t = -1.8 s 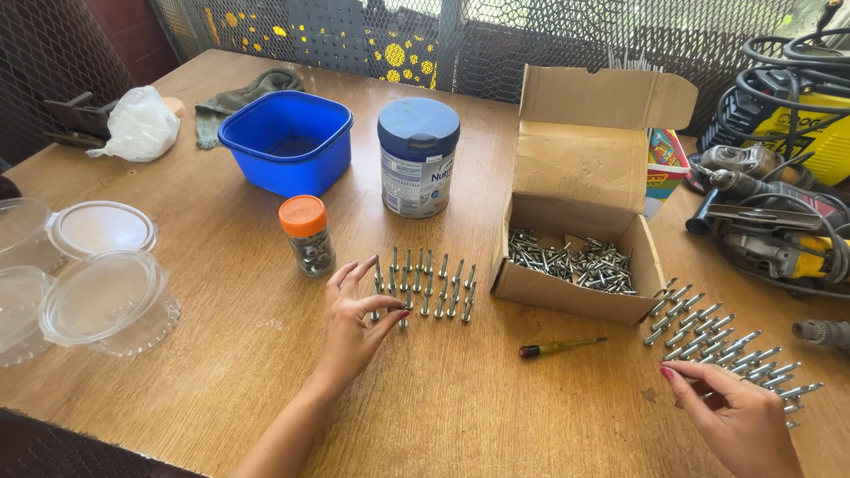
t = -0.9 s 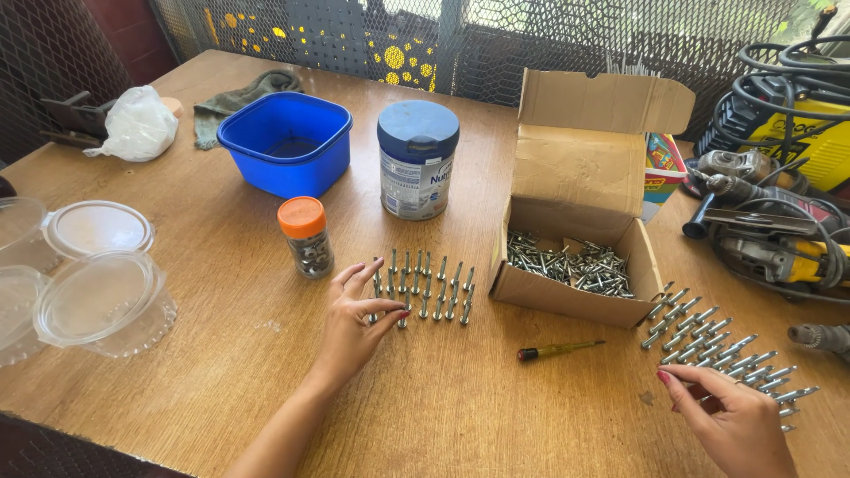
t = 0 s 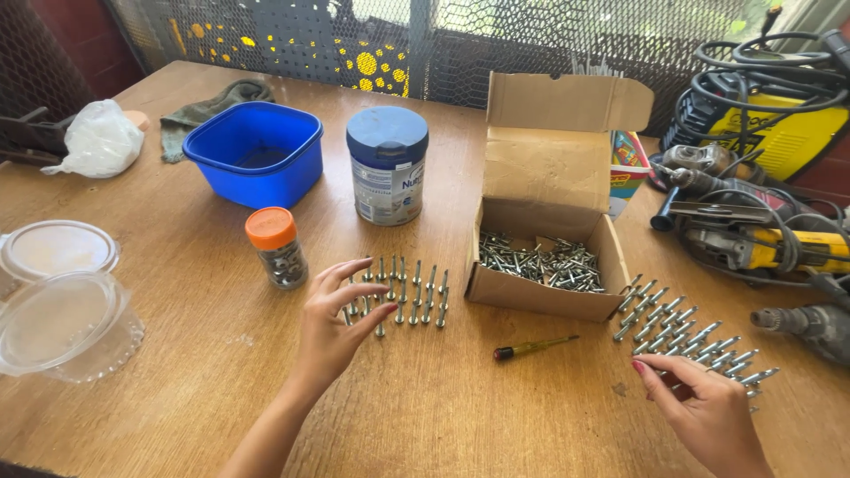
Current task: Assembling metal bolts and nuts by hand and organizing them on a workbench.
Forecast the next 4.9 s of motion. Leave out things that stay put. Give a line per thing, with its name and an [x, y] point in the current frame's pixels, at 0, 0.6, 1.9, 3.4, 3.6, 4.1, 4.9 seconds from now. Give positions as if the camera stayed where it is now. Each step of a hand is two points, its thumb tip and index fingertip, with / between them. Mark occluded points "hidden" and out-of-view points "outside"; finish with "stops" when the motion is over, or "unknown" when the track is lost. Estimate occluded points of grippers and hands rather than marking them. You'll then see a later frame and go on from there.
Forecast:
silver hex-head screw: [637, 358] [633, 373] [631, 373] [707, 391] [704, 397] stops
left hand: [394, 307]/[389, 292] [503, 236]/[509, 236] [564, 244]/[556, 231] [518, 255]/[533, 266] [488, 254]/[503, 264] [495, 278]/[501, 277] [522, 269]/[516, 266]
right hand: [642, 374]/[638, 362] [633, 384]/[628, 374] [627, 385]/[618, 374] [709, 394]/[698, 391] [704, 398]/[693, 397] [697, 397]/[693, 396] [704, 391]/[713, 356]

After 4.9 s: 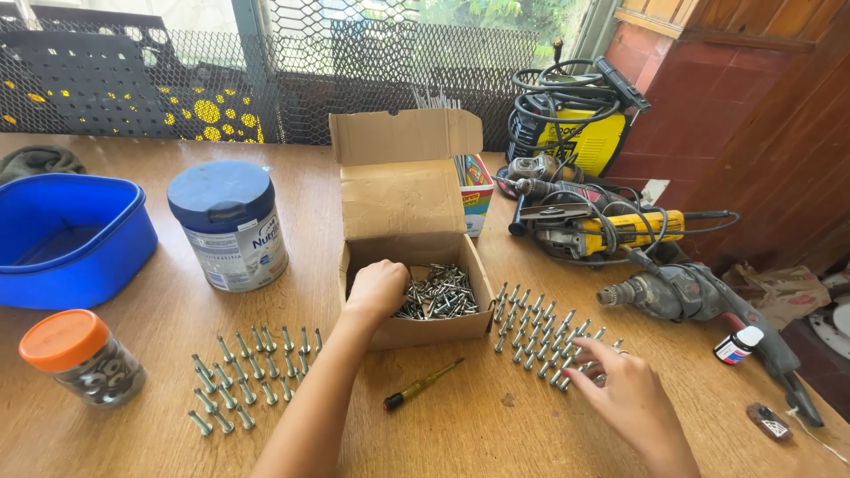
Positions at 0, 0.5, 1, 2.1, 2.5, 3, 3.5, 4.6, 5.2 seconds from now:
silver hex-head screw: hidden [410, 288] [533, 336] [602, 342] [591, 379] [581, 391] [581, 391] [581, 391] hidden
silver hex-head screw: hidden hidden hidden hidden hidden hidden hidden [440, 276] [545, 369]
left hand: [401, 299]/[393, 298] [406, 298]/[405, 293] [518, 342]/[527, 336] [381, 294]/[392, 301] [403, 317]/[402, 304] [408, 321]/[394, 312] [381, 313]/[394, 316] [435, 286]/[435, 263] [521, 370]/[534, 347]
right hand: [569, 377]/[570, 341] [562, 365]/[566, 325] [554, 367]/[547, 339] [602, 349]/[601, 344] [594, 374]/[593, 379] [585, 389]/[580, 390] [580, 370]/[586, 369] [578, 363]/[575, 352] [569, 378]/[559, 368]

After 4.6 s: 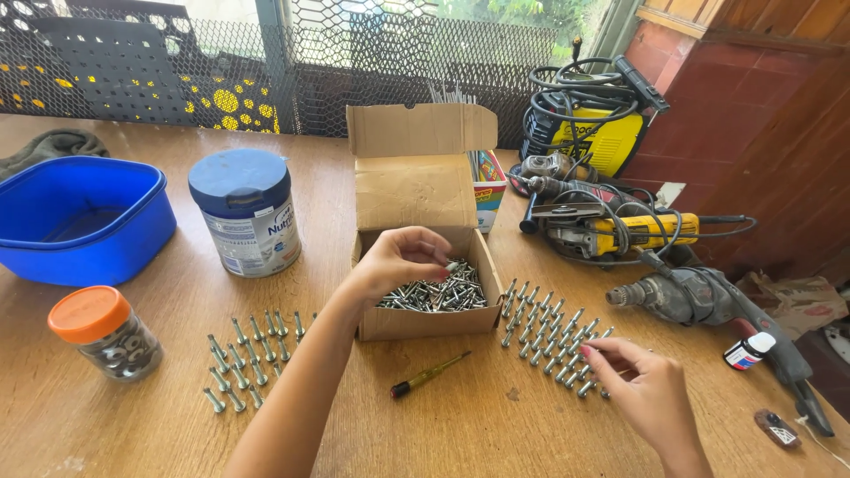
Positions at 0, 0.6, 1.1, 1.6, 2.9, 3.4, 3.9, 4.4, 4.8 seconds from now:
silver hex-head screw: [452, 267] [552, 361] [543, 368] [378, 384] hidden hidden hidden hidden hidden
silver hex-head screw: hidden hidden hidden hidden hidden hidden hidden [381, 240] [354, 281]
left hand: [446, 277]/[447, 254] [529, 360]/[542, 339] [525, 372]/[544, 351] [323, 340]/[331, 321] [248, 294]/[272, 292] [322, 318]/[338, 323] [340, 312]/[339, 314] [324, 295]/[333, 303] [330, 292]/[335, 298]
right hand: [586, 359]/[583, 348] [576, 372]/[567, 362] [565, 371]/[556, 356] [400, 379]/[395, 370] [358, 277]/[358, 271] [391, 263]/[395, 268] [378, 278]/[400, 271] [385, 248]/[385, 250] [356, 287]/[364, 280]

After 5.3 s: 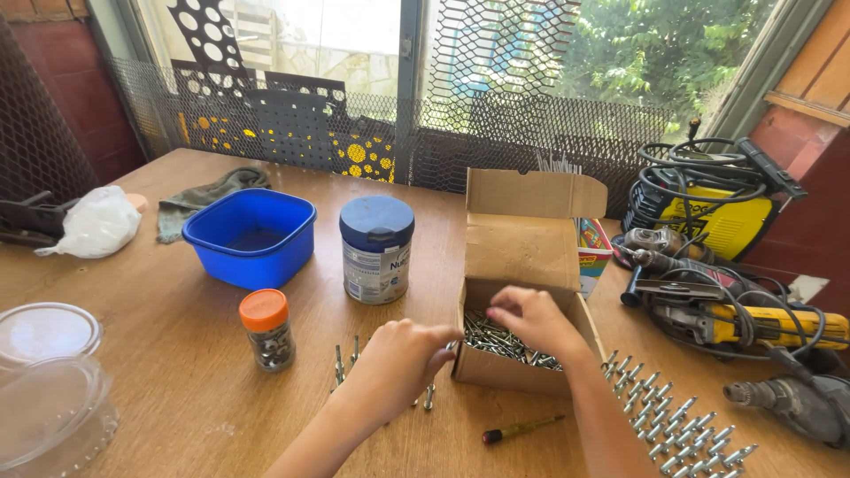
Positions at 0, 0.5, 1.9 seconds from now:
silver hex-head screw: [452, 347] [428, 388] hidden
left hand: [452, 356]/[462, 340] [404, 377]/[415, 388] [388, 377]/[399, 384]
right hand: [488, 315]/[490, 308] [508, 335]/[500, 332] [496, 334]/[499, 330]

